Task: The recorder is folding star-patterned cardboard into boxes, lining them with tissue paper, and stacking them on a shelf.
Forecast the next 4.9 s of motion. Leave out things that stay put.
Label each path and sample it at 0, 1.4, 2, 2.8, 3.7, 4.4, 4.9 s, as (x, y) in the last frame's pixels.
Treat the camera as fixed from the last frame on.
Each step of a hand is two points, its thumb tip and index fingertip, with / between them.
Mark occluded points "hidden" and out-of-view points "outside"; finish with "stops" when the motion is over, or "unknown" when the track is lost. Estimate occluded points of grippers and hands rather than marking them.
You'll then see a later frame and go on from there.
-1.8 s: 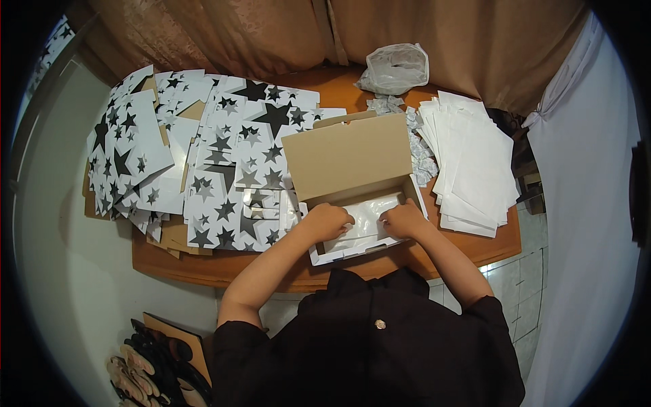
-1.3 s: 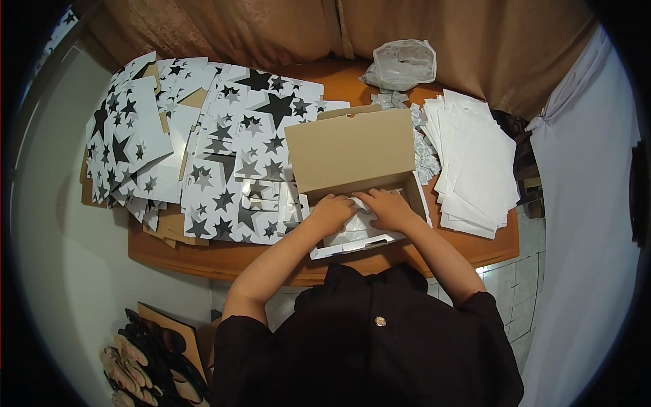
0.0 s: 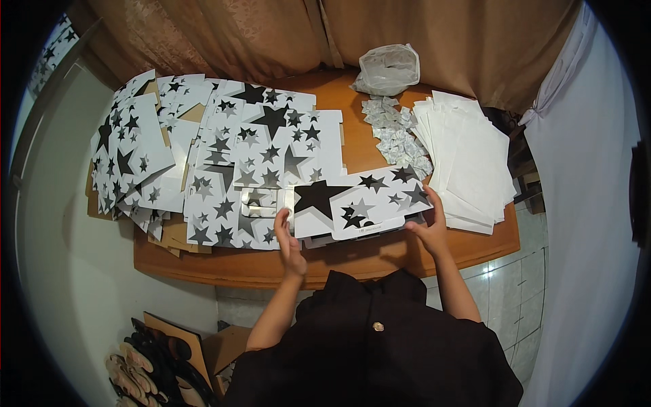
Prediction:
left hand: (286, 237)/(283, 213) (337, 239)/(327, 219) (332, 244)/(329, 227) (354, 248)/(364, 219) stops
right hand: (406, 225)/(423, 190) (394, 232)/(401, 218) (397, 233)/(398, 218) (395, 235)/(395, 222) (369, 249)/(369, 244) stops

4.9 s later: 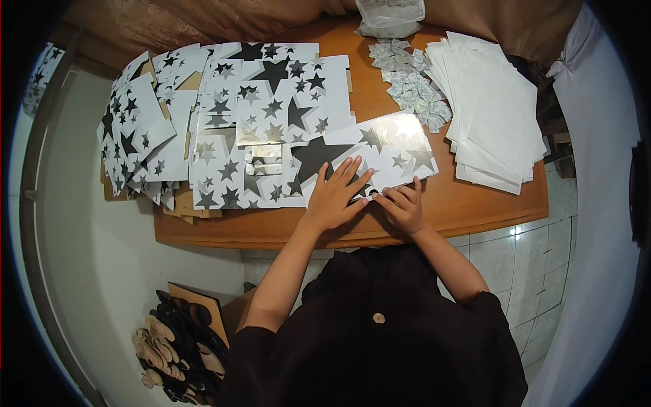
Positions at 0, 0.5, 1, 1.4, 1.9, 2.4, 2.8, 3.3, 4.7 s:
star-patterned cardboard box: (364, 159) (364, 154) (365, 155) (363, 152) (328, 170) (137, 193) (60, 214) hidden hidden
left hand: (365, 202)/(372, 172) (370, 193)/(373, 164) (372, 193)/(374, 166) (371, 187)/(375, 165) (307, 204)/(308, 182) (159, 226)/(144, 204) (86, 224)/(73, 213) unknown
right hand: (382, 203)/(376, 196) (386, 194)/(379, 185) (388, 184)/(388, 175) (398, 178)/(398, 166) (427, 191)/(411, 108) (258, 202)/(213, 136) (128, 212)/(80, 194) unknown

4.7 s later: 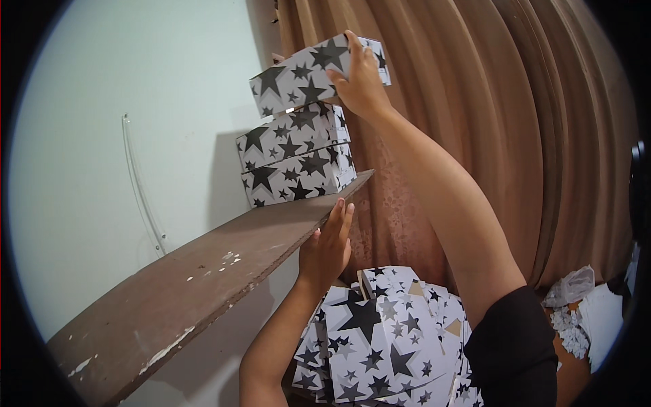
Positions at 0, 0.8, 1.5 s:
star-patterned cardboard box: (317, 74) (285, 95) (288, 94)
right hand: (328, 72)/(348, 33) (307, 99)/(315, 78) (312, 122)/(336, 98)

